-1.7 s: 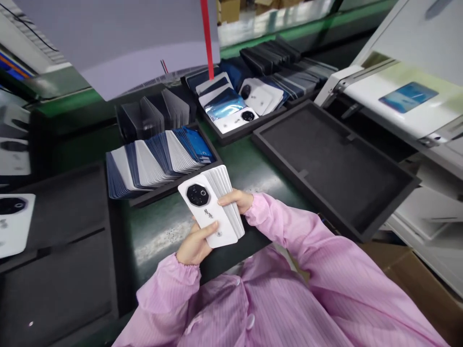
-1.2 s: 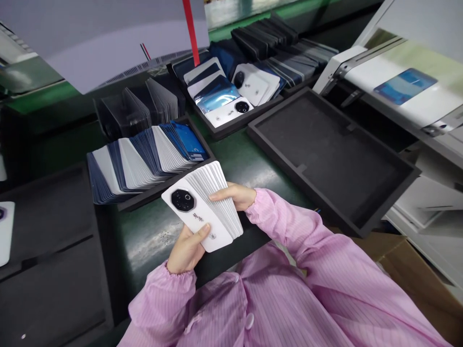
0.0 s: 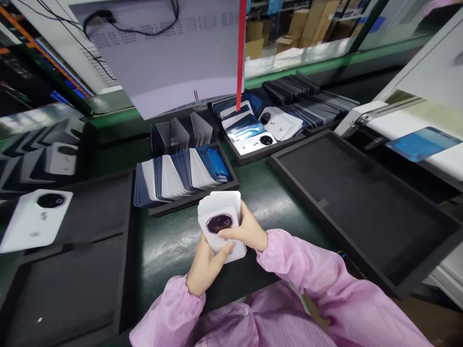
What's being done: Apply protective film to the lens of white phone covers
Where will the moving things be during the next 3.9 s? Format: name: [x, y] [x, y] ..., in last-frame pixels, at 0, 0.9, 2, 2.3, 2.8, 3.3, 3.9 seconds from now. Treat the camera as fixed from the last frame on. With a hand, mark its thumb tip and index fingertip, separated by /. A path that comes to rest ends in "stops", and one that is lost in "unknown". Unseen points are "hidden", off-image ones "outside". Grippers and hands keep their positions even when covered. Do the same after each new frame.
left hand: [228, 243]/[218, 222] [217, 241]/[229, 231] [210, 242]/[227, 225] [216, 245]/[227, 225] [216, 241]/[221, 219] [214, 239]/[222, 221] [220, 248]/[226, 225]
right hand: [219, 233]/[225, 199] [225, 226]/[218, 212] [227, 218]/[222, 208] [228, 218]/[221, 206] [227, 212]/[222, 203] [230, 209]/[225, 198] [230, 204]/[225, 197]

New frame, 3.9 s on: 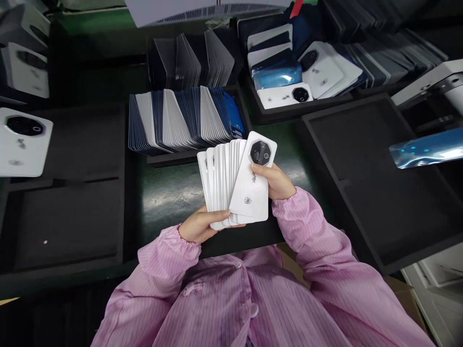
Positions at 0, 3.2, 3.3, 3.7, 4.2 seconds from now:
stack of white phone covers: [235, 182] [237, 185] [234, 189] [213, 192] [230, 187]
left hand: [232, 212]/[239, 189] [249, 210]/[225, 173] [248, 218]/[238, 185] [211, 210]/[234, 190] [228, 208]/[234, 184]
right hand: [250, 166]/[244, 158] [219, 222]/[243, 157] [223, 229]/[238, 160] [229, 210]/[223, 170] [232, 190]/[230, 172]

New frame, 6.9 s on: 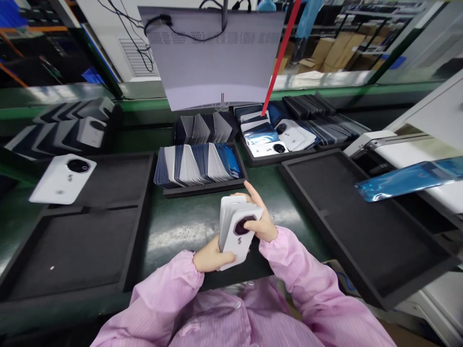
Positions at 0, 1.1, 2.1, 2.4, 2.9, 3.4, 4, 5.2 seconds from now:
stack of white phone covers: [237, 229] [239, 204] [216, 208] [210, 207] [214, 205] [214, 205] [215, 204] [209, 202]
left hand: [239, 259]/[247, 241] [250, 239]/[223, 197] [221, 231]/[224, 217] [221, 230]/[221, 222] [219, 230]/[218, 214] [221, 228]/[220, 216] [221, 225]/[219, 210] [216, 222]/[212, 208]
right hand: [248, 229]/[247, 182] [225, 221]/[244, 193] [230, 217]/[236, 219] [247, 204]/[247, 202] [236, 208]/[236, 207] [234, 211]/[236, 206] [238, 208]/[241, 198] [248, 203]/[251, 194]

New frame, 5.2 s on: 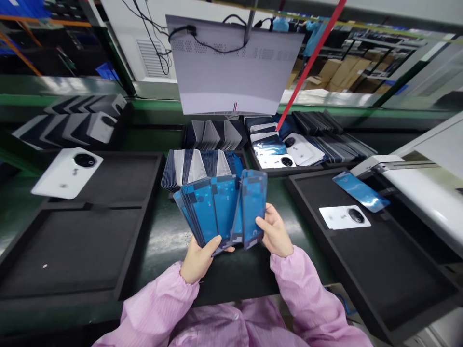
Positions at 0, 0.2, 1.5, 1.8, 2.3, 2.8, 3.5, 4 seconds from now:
stack of white phone covers: [217, 212] [220, 214] [225, 215] [223, 217] stops
left hand: [223, 235]/[218, 218] [224, 236]/[222, 222] [220, 235]/[224, 223] [221, 234]/[220, 220] [222, 234]/[221, 220] [220, 234]/[219, 218] [216, 230]/[216, 216] [209, 228]/[214, 216]
right hand: [257, 217]/[259, 208] [248, 222]/[252, 210] [253, 221]/[256, 206] [250, 226]/[252, 206] [250, 225]/[254, 203] [249, 226]/[249, 203] [249, 225]/[251, 204] [245, 230]/[246, 206]

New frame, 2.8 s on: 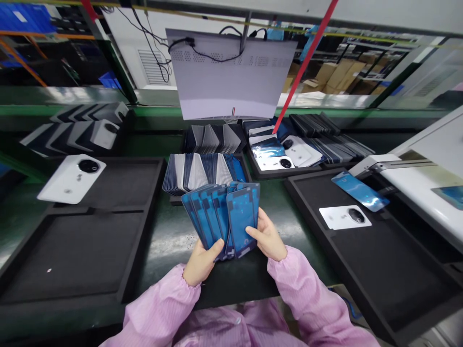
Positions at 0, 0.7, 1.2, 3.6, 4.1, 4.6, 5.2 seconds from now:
stack of white phone covers: [223, 219] [225, 219] [222, 221] [233, 232] [229, 228] [232, 239] [233, 248]
left hand: [221, 236]/[219, 220] [216, 232]/[216, 218] [210, 229]/[215, 218] [234, 245]/[216, 215] [235, 244]/[213, 219] [238, 266]/[213, 223] [228, 290]/[213, 224]

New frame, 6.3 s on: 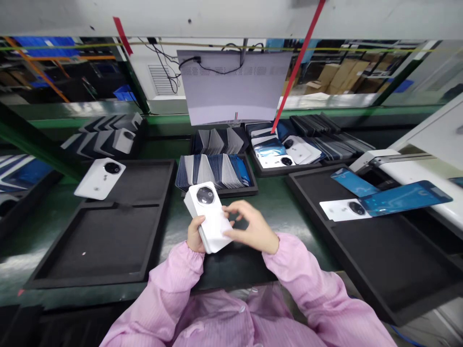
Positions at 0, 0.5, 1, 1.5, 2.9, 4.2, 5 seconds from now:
stack of white phone covers: [208, 217] [243, 222] [239, 227] [234, 230] [227, 223] [227, 222] [235, 227]
single white phone cover: [211, 216] [243, 221] [239, 226] [235, 230] [228, 223] [228, 222] [236, 226]
left hand: [209, 216]/[222, 207] [242, 230]/[243, 222] [235, 223]/[225, 207] [230, 220]/[219, 205] [224, 216]/[213, 201] [225, 219]/[213, 200] unknown
right hand: [222, 233]/[222, 211] [243, 208]/[247, 194] [237, 211]/[241, 197] [232, 215]/[237, 198] [233, 228]/[229, 227] [233, 229]/[231, 225] [240, 212]/[244, 195]

